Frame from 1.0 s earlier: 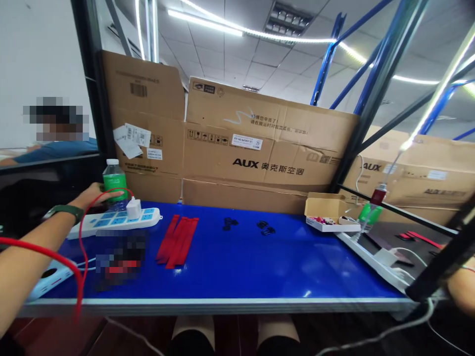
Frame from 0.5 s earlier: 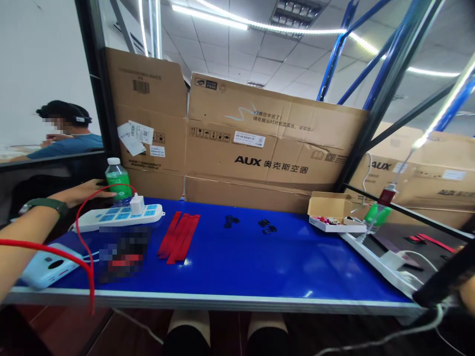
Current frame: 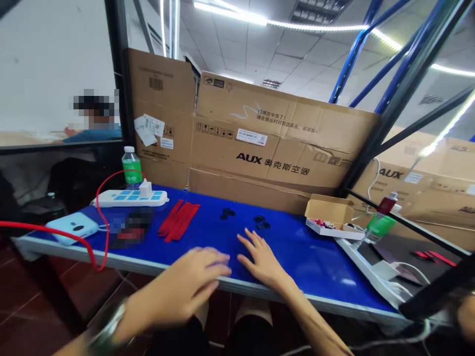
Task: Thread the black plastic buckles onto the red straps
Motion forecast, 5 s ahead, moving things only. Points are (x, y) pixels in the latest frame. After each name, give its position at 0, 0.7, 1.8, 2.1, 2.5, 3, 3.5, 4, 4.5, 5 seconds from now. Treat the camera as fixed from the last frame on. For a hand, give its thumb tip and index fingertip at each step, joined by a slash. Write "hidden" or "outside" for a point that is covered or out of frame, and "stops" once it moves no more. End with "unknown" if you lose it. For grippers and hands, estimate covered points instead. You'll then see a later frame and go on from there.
red strap: (186, 221) (186, 221) (225, 235) (233, 238) (237, 227) (239, 225) (238, 226) stops
black plastic slider buckle: hidden hidden hidden (213, 218) (218, 215) (227, 219) (228, 220) (228, 223) stops
left hand: (215, 258)/(224, 245) (226, 230)/(230, 219) (218, 219)/(228, 221) (216, 224)/(219, 222) (222, 220)/(222, 217) (229, 217)/(228, 219) (230, 228)/(227, 218) (230, 233)/(232, 225) stops
right hand: (242, 259)/(241, 238) (237, 242)/(238, 227) (242, 236)/(240, 235) (227, 247)/(224, 239) (236, 228)/(233, 225) (236, 225)/(237, 226) (231, 227)/(230, 218) (231, 228)/(229, 224) (238, 221)/(239, 221) (234, 225)/(235, 224)

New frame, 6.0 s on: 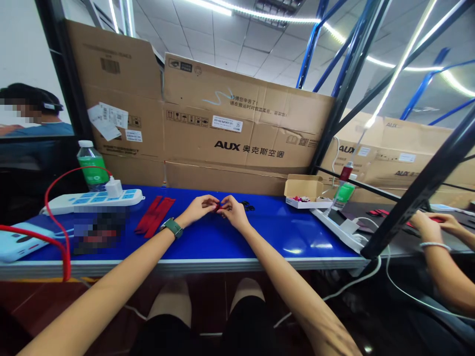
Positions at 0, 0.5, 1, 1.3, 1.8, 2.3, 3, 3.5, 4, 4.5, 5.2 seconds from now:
red strap: (220, 208) (221, 208) (216, 211) (230, 219) (229, 220) (223, 220) (222, 219) (218, 212) stops
black plastic slider buckle: (218, 206) (218, 206) (219, 211) (224, 221) hidden hidden hidden hidden hidden hidden hidden
black plastic buckle: hidden hidden hidden hidden (242, 209) (238, 207) (231, 210) (223, 210) (220, 207) (231, 202) (222, 208)
left hand: (218, 208)/(218, 203) (215, 205)/(214, 198) (206, 209)/(210, 203) (215, 219)/(220, 218) (220, 221)/(217, 219) (220, 219)/(216, 220) (222, 222)/(225, 216) (218, 212)/(218, 215) (216, 210)/(215, 213) (216, 209)/(215, 214) (219, 208)/(219, 212)
right hand: (217, 210)/(222, 204) (215, 212)/(217, 204) (216, 219)/(217, 206) (249, 210)/(243, 206) (244, 213)/(240, 210) (242, 207)/(238, 204) (235, 211)/(233, 206) (222, 213)/(223, 210) (219, 212)/(220, 208) (231, 203)/(232, 202) (220, 209)/(222, 210)

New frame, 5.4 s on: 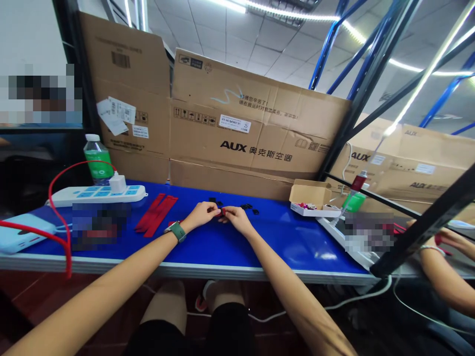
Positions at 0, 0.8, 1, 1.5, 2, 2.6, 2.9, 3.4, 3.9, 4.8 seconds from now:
red strap: (222, 213) (221, 214) (222, 214) (221, 214) (219, 214) (222, 211) (221, 210) (221, 210) (220, 213) (217, 221)
left hand: (220, 211)/(216, 216) (221, 225)/(222, 206) (213, 219)/(213, 211) (215, 214)/(218, 210) (218, 216)/(220, 211) (219, 213)/(220, 212) (218, 208)/(217, 207) (218, 213)/(219, 209) (218, 211)/(219, 209) (216, 211)/(219, 214)
right hand: (223, 212)/(220, 214) (232, 213)/(236, 209) (237, 212)/(240, 208) (228, 211)/(226, 210) (224, 216)/(221, 217) (224, 212)/(221, 211) (225, 212)/(221, 212) (224, 212)/(219, 211) (224, 212)/(224, 216) (220, 216)/(224, 208)

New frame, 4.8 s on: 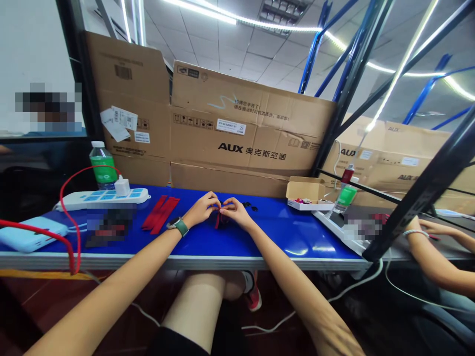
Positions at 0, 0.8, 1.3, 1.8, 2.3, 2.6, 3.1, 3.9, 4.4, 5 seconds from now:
red strap: (218, 217) (219, 209) (219, 208) (220, 209) (222, 206) (220, 207) stops
left hand: (217, 207)/(220, 210) (222, 214)/(221, 210) (222, 216)/(221, 215) (221, 219)/(222, 215) (222, 216)/(219, 212) (219, 212)/(218, 207) (219, 210)/(221, 204) (219, 209)/(219, 205) (217, 204)/(216, 206) (219, 210)/(216, 206)

